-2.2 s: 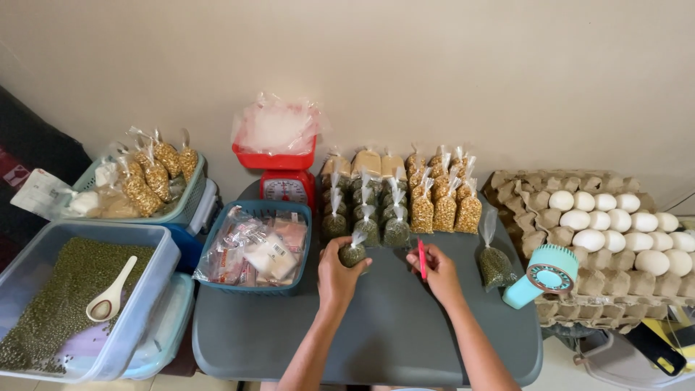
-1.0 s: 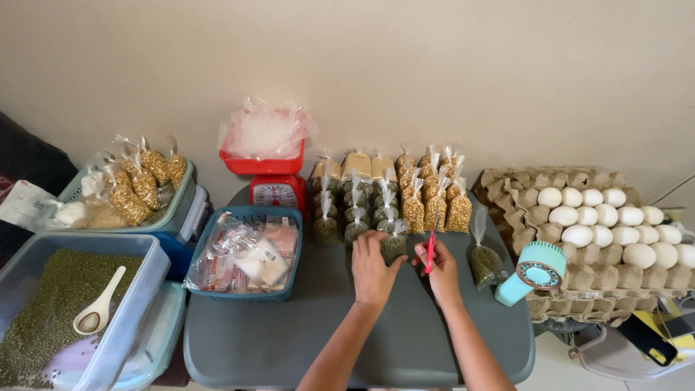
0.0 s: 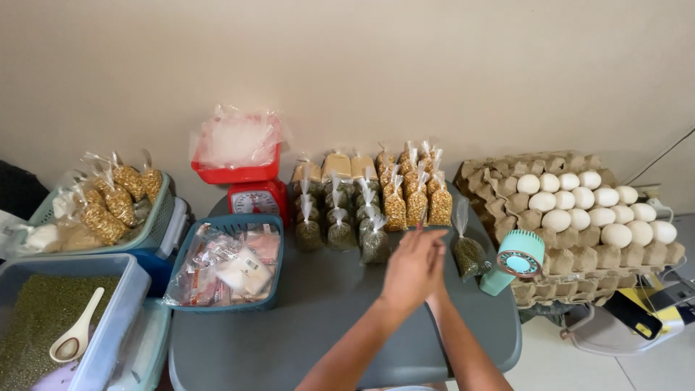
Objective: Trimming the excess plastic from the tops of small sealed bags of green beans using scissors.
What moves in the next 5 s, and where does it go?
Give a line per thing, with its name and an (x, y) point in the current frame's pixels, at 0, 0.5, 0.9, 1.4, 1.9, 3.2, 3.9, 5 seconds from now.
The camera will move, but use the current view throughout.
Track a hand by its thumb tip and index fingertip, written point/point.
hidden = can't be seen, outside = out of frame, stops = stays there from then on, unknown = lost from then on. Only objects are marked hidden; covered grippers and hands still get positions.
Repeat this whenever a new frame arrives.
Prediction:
red-handled scissors: (421, 234) (402, 247) (404, 246) (405, 246) (408, 245) (363, 237) (368, 219) (388, 270)
small bag of green beans: (468, 255) (471, 249) (468, 243) (456, 227) (350, 287) (350, 303) (355, 306) (357, 310)
left hand: (442, 251)/(446, 234) (483, 251)/(458, 243) (473, 247)/(448, 234) (465, 232)/(440, 215) (355, 286)/(351, 263) (356, 276)/(360, 282) (354, 276)/(359, 281) (355, 288)/(359, 255)
right hand: (406, 240)/(403, 242) (389, 246)/(392, 249) (391, 244)/(394, 248) (391, 245)/(395, 247) (394, 247)/(397, 251) (343, 243)/(352, 237) (346, 226)/(359, 217) (389, 289)/(400, 281)

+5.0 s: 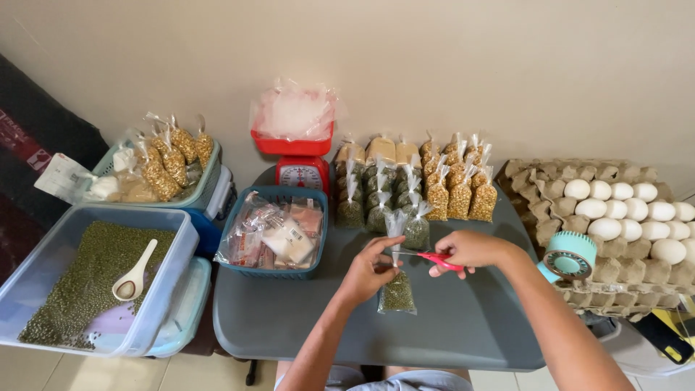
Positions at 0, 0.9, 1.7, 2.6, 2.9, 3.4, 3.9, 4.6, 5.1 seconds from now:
red-handled scissors: (431, 257) (429, 251) (429, 250) (408, 267) (409, 265) (408, 265) (406, 264) (412, 266) (421, 266)
small bag of green beans: (396, 292) (398, 294) (398, 293) (391, 282) (392, 282) (393, 281) (392, 280) (394, 281) (399, 272)
clear plastic offcut: hidden hidden (394, 221) (343, 154) (290, 88) hidden hidden hidden hidden
left hand: (395, 272)/(403, 239) (399, 273)/(407, 236) (399, 270)/(402, 230) (341, 176)/(330, 158) (293, 102)/(294, 90) (314, 109)/(302, 96) (310, 118)/(304, 122) (343, 117)/(328, 87) (409, 291)/(393, 246)
right hand: (430, 276)/(441, 270) (433, 266)/(437, 263) (436, 272)/(440, 263) (387, 274)/(410, 268) (388, 274)/(409, 267) (388, 273)/(410, 267) (387, 273)/(408, 265) (389, 277)/(405, 267) (396, 274)/(414, 264)

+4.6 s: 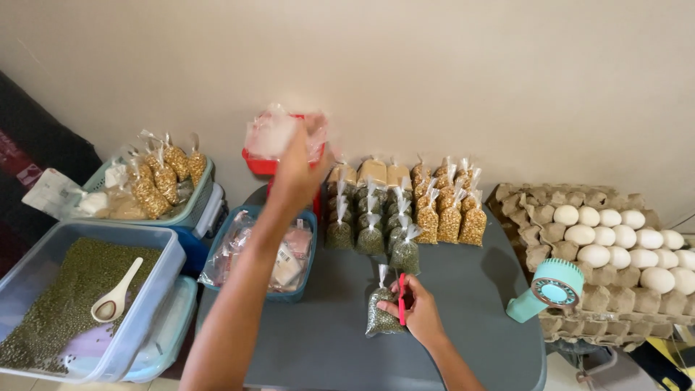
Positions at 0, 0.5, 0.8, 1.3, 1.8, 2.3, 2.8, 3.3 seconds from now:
red-handled scissors: (402, 295) (411, 296) (426, 281) (429, 280) (419, 267) (448, 268) (385, 298) (373, 314)
small bag of green beans: (383, 311) (388, 301) (372, 267) (372, 259) stops
left hand: (332, 147)/(319, 117) (397, 322)/(383, 274) (382, 282)/(368, 252) (376, 276)/(361, 240) (372, 274)/(362, 243) (376, 278)/(350, 238) (390, 306)/(391, 308) (361, 300)/(340, 275)
right hand: (378, 306)/(395, 296) (386, 303)/(404, 293) (407, 284)/(414, 271) (409, 279)/(425, 275) (398, 269)/(420, 260) (433, 259)/(448, 246) (386, 311)/(391, 310) (377, 318)/(381, 316)

